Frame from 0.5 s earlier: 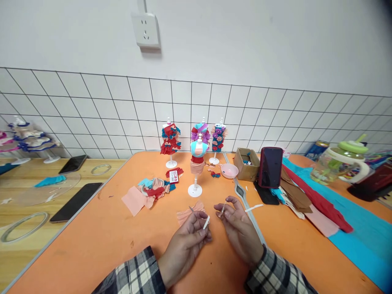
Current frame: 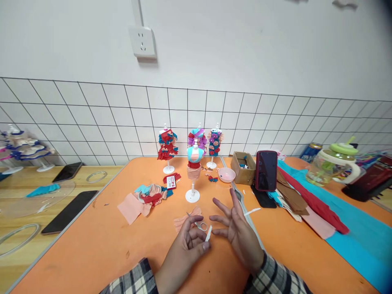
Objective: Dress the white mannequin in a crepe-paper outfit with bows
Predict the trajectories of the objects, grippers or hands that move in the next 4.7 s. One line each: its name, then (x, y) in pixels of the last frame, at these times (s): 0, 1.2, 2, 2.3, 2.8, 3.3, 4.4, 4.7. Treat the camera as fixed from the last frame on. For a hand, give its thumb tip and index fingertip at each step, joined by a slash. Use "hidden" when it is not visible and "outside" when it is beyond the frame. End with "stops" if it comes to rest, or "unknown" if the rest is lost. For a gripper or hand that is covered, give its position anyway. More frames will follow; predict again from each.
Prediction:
small white-handled scissors: (197, 223) (197, 223) (196, 224) (204, 225) (215, 221) (225, 217) stops
pleated pink crepe-paper bow: (186, 219) (187, 221) (193, 217) (196, 215) (192, 220) (185, 219) (192, 223) (192, 224)
left hand: (210, 242)/(204, 221) (185, 243)/(186, 216) (190, 226)/(191, 218) (187, 223)/(189, 226) (177, 237)/(189, 223) (186, 231)/(188, 239) (186, 229)/(188, 233) (185, 228)/(189, 232)
right hand: (232, 206)/(228, 194) (246, 165)/(251, 148) (204, 230)/(200, 201) (212, 230)/(203, 202) (219, 221)/(210, 200) (200, 231)/(189, 216) (196, 230)/(188, 206) (198, 228)/(189, 205)

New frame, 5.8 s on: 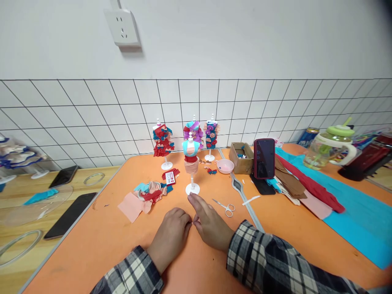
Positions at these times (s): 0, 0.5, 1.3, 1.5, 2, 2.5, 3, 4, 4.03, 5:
pleated pink crepe-paper bow: (194, 220) (190, 209) (201, 221) (202, 224) (199, 219) (195, 214) (197, 227) (190, 219) (190, 217) (186, 207)
left hand: (189, 223)/(192, 227) (186, 216)/(186, 219) (191, 227)/(196, 230) (192, 229)/(198, 237) (194, 226)/(193, 239) (191, 219)/(193, 225) (192, 224)/(191, 230) (183, 226)/(187, 228) (182, 225)/(187, 227) (183, 211)/(184, 210)
right hand: (198, 220)/(189, 198) (193, 228)/(192, 224) (190, 234)/(200, 195) (188, 236)/(199, 196) (190, 226)/(199, 200) (191, 225)/(192, 206) (200, 240)/(196, 233) (195, 222)/(195, 226) (194, 221)/(194, 225) (189, 214)/(189, 215)

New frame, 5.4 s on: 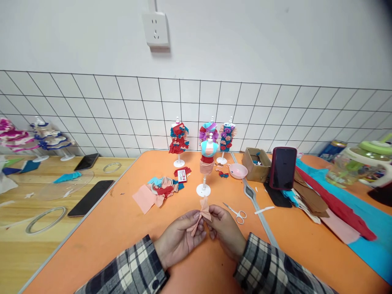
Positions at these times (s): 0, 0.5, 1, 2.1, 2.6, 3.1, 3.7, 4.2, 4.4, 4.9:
pleated pink crepe-paper bow: (202, 215) (199, 223) (195, 227) (200, 223) (203, 216) (202, 212) (201, 217) (204, 212) (202, 218) (203, 222)
left hand: (200, 217)/(200, 216) (199, 219)/(201, 225) (200, 226)/(203, 229) (200, 222)/(203, 224) (205, 220)/(202, 218) (205, 217)/(201, 221) (201, 220)/(201, 228) (204, 220)/(202, 214) (203, 218)/(201, 218) (207, 222)/(205, 228)
right hand: (203, 212)/(202, 215) (203, 222)/(201, 220) (200, 223)/(200, 221) (206, 217)/(206, 218) (208, 212)/(213, 215) (202, 218)/(201, 215) (203, 217)/(203, 217) (205, 214)/(207, 216) (204, 216)/(205, 217) (204, 219)/(206, 208)

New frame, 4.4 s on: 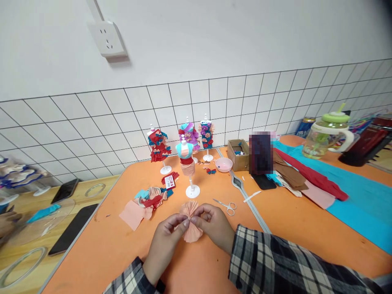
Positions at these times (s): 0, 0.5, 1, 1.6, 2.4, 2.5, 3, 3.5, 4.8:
pleated pink crepe-paper bow: (190, 221) (191, 226) (192, 228) (194, 218) (185, 232) (184, 233) (190, 219) (187, 225) (192, 224)
left hand: (191, 221)/(191, 221) (194, 225)/(194, 231) (194, 226)/(193, 232) (191, 219)/(193, 213) (194, 225)/(192, 232) (194, 226)/(191, 234) (195, 229)/(196, 215) (187, 226)/(191, 221) (195, 226)/(195, 235)
right hand: (191, 219)/(194, 220) (190, 222)/(194, 210) (190, 227)/(192, 221) (194, 215)/(200, 216) (195, 236)/(186, 225) (196, 230)/(190, 229) (197, 218)/(196, 218) (187, 228)/(190, 228) (190, 229)/(190, 225)

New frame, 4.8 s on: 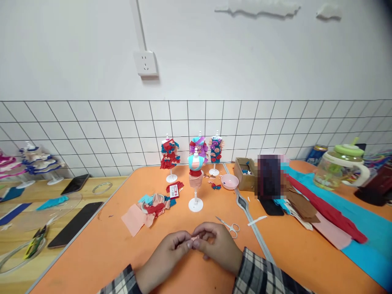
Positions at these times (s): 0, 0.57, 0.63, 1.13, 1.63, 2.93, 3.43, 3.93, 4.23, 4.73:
small white-handled scissors: (230, 228) (233, 232) (233, 232) (235, 236) (224, 221) (204, 209) (203, 232) stops
pleated pink crepe-paper bow: (194, 239) (187, 227) (185, 225) (189, 227) (191, 224) (195, 207) (198, 215) (201, 218) stops
left hand: (197, 242)/(195, 252) (186, 230)/(188, 232) (184, 227)/(185, 230) (190, 228)/(188, 230) (190, 226)/(188, 230) (192, 207)/(192, 215) (198, 214)/(199, 223) (200, 218)/(200, 226) (200, 218)/(200, 226) (201, 220)/(200, 230)
right hand: (192, 243)/(191, 239) (206, 223)/(202, 217) (217, 220)/(213, 217) (237, 233)/(233, 228) (222, 220)/(223, 210) (201, 218)/(199, 214) (202, 245)/(203, 238) (200, 243)/(204, 241) (200, 244)/(203, 242) (201, 245)/(205, 245)

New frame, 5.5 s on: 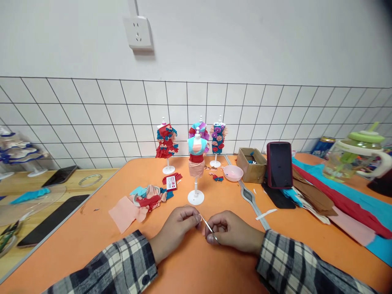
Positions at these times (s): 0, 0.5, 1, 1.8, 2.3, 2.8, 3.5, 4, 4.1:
small white-handled scissors: (209, 229) (227, 208) (226, 202) stops
pleated pink crepe-paper bow: (200, 221) (193, 213) (190, 207) (189, 211) (196, 211) (198, 221) (196, 226) (195, 216) (195, 215)
left hand: (203, 218)/(202, 229) (192, 201)/(198, 206) (183, 198)/(193, 202) (190, 213)/(199, 204) (197, 209)/(200, 193) (202, 211)/(202, 211) (201, 212)/(200, 216) (198, 205)/(195, 210) (195, 203)/(195, 205)
right hand: (206, 242)/(208, 242) (228, 219)/(227, 207) (214, 238)/(212, 240) (213, 192)/(208, 181) (202, 215)/(199, 207) (204, 208)/(205, 207) (202, 211)/(202, 209) (200, 213)/(201, 212) (200, 212)/(204, 213)

